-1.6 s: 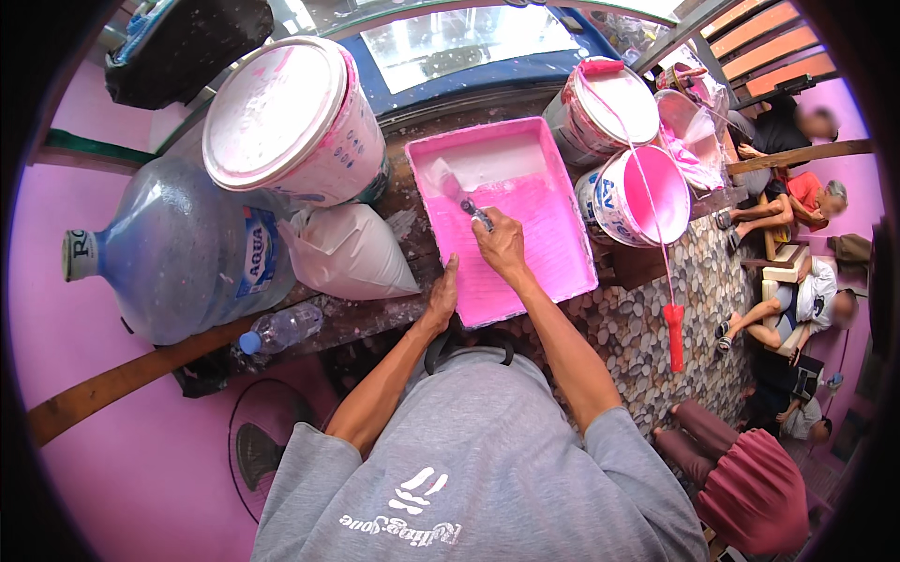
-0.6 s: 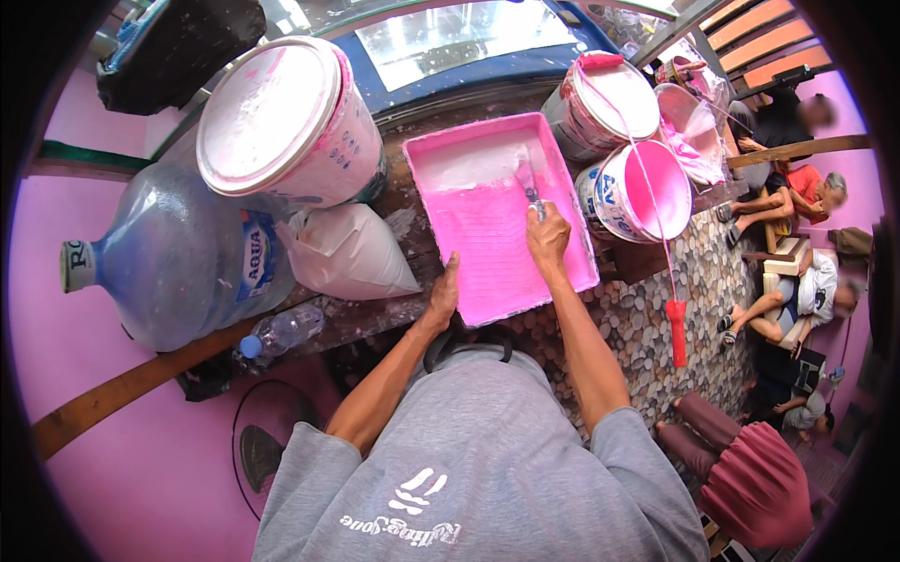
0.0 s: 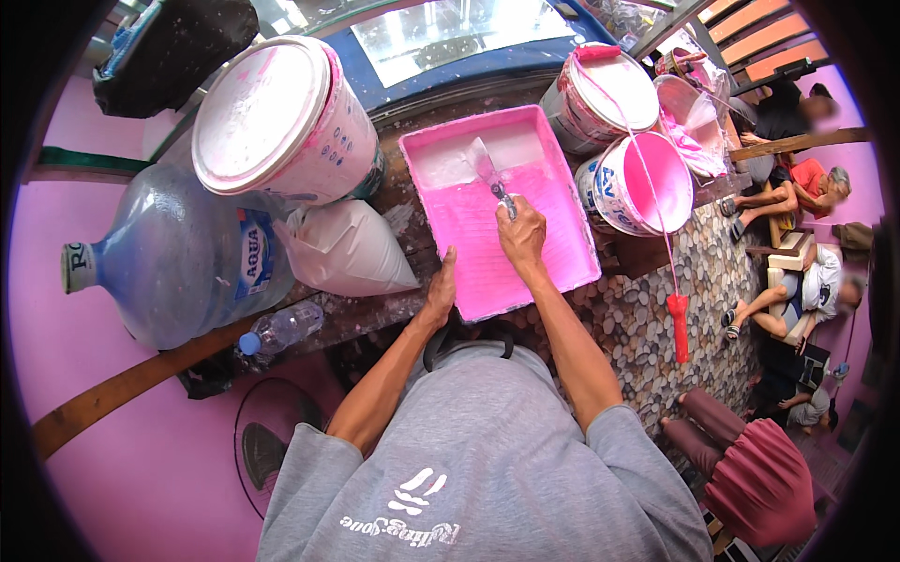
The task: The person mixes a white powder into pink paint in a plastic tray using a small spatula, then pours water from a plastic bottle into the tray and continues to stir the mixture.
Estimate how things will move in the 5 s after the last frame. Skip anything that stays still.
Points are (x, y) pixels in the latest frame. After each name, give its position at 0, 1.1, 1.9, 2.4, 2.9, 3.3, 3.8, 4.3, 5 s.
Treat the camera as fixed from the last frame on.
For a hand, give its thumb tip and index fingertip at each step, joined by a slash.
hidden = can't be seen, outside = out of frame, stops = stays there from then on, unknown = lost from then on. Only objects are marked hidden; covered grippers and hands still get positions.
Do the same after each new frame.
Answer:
small metal spatula: (495, 183) (501, 178) (539, 179) (514, 185) (512, 176) (520, 173) (527, 175) (480, 184) (472, 184)
right hand: (500, 206)/(506, 209) (507, 202)/(510, 207) (543, 202)/(546, 205) (524, 204)/(526, 205) (523, 198)/(525, 200) (531, 194)/(533, 193) (533, 191)/(535, 193) (498, 203)/(498, 203) (484, 203)/(485, 208)

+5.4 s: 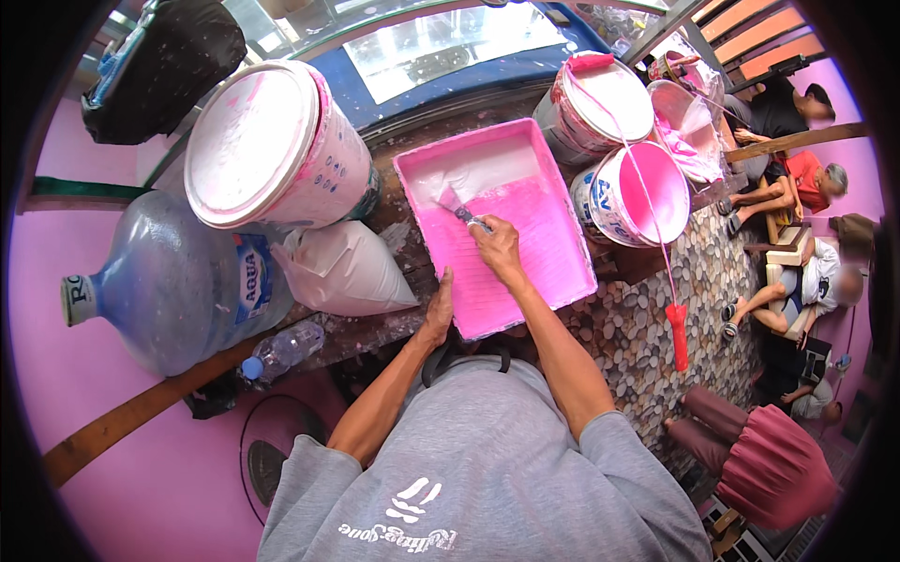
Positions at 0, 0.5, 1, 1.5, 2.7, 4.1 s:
small metal spatula: (463, 212) (524, 200) (513, 197) (514, 194) (467, 213) (510, 196)
right hand: (474, 226)/(474, 227) (531, 219)/(535, 217) (525, 219)/(525, 218) (523, 216)/(526, 215) (477, 231)/(482, 232) (521, 219)/(528, 223)

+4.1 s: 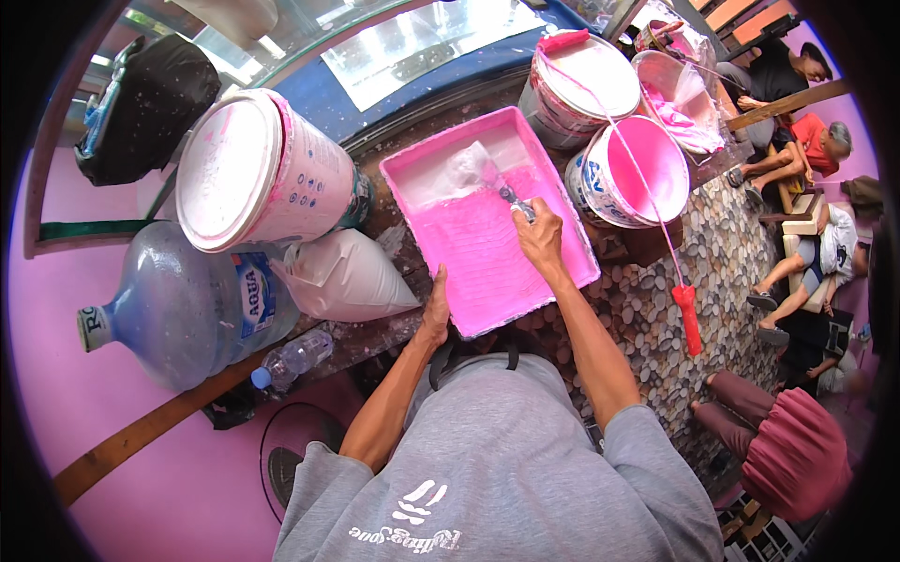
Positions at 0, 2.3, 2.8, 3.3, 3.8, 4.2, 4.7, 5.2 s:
small metal spatula: (502, 188) (508, 184) (457, 203) (448, 206) (469, 203) (500, 197) (525, 191) (499, 190)
right hand: (515, 210)/(524, 214) (514, 202)/(520, 204) (480, 215)/(486, 221) (466, 218)/(474, 226) (479, 219)/(487, 230) (504, 216)/(511, 219) (529, 210)/(537, 213) (519, 206)/(525, 210)

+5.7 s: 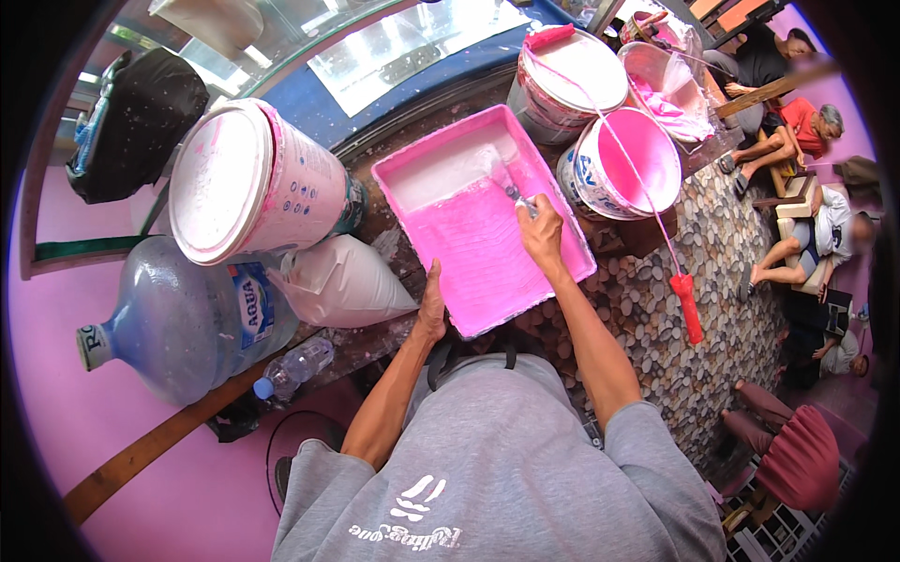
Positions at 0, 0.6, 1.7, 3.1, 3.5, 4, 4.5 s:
pink plastic paint tray: (484, 219) (485, 220) (482, 214) (488, 213) (485, 214) (470, 241) (470, 273)
small metal spatula: (509, 187) (520, 194) (443, 256) (437, 264) stops
long paint roller with red handle: (647, 194) (647, 194) (647, 194) (633, 185) (667, 185) (711, 293) (683, 361)
left hand: (434, 260)/(459, 256) (435, 259)/(460, 253) (458, 271)/(467, 271) (438, 266)/(443, 262) (431, 273)/(439, 264) (404, 297)/(419, 277) (374, 313)/(393, 301)
right hand: (522, 205)/(530, 207) (526, 220)/(535, 219) (459, 307)/(467, 285) (664, 288)/(676, 278) (654, 314)/(665, 312) (632, 376)/(637, 381) (598, 386)/(603, 396)

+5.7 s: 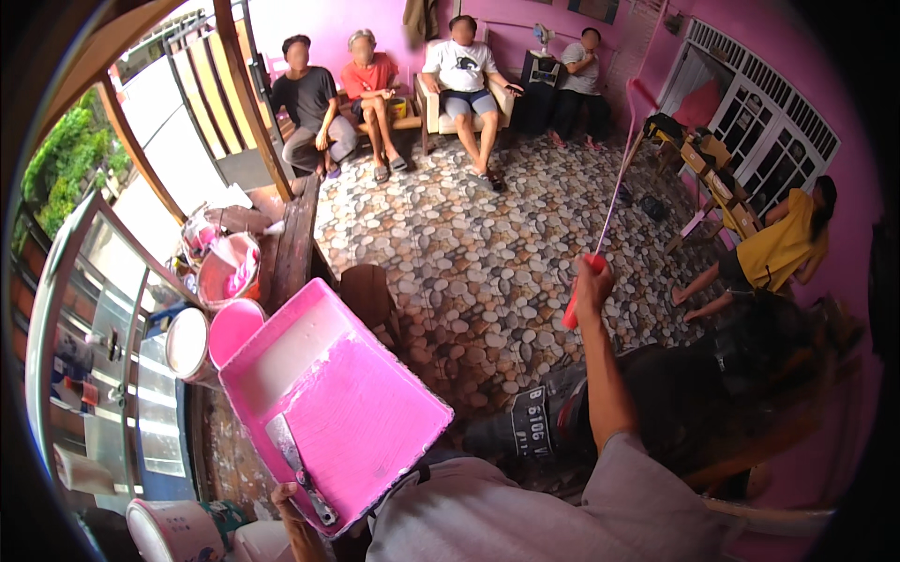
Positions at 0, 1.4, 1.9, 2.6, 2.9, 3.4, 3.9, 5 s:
pink plastic paint tray: (333, 405) (483, 184) (528, 157) (594, 123) (615, 121) (636, 117) (648, 111) (638, 89)
long paint roller with red handle: (613, 201) (608, 255) (663, 136) (652, 198) (711, 184) (700, 164) (704, 150) (682, 111)
left hand: (289, 482)/(292, 456) (431, 185)/(438, 191) (486, 147)/(492, 154) (566, 115)/(570, 117) (593, 116)/(595, 117) (619, 111)/(619, 112) (633, 103)/(633, 104) (622, 82)/(624, 84)
right hand: (579, 256)/(584, 259) (567, 309)/(575, 316) (647, 176)/(655, 177) (635, 226)/(639, 229) (677, 206)/(680, 211) (681, 185)/(684, 187) (691, 171)/(694, 173) (671, 126)/(673, 129)

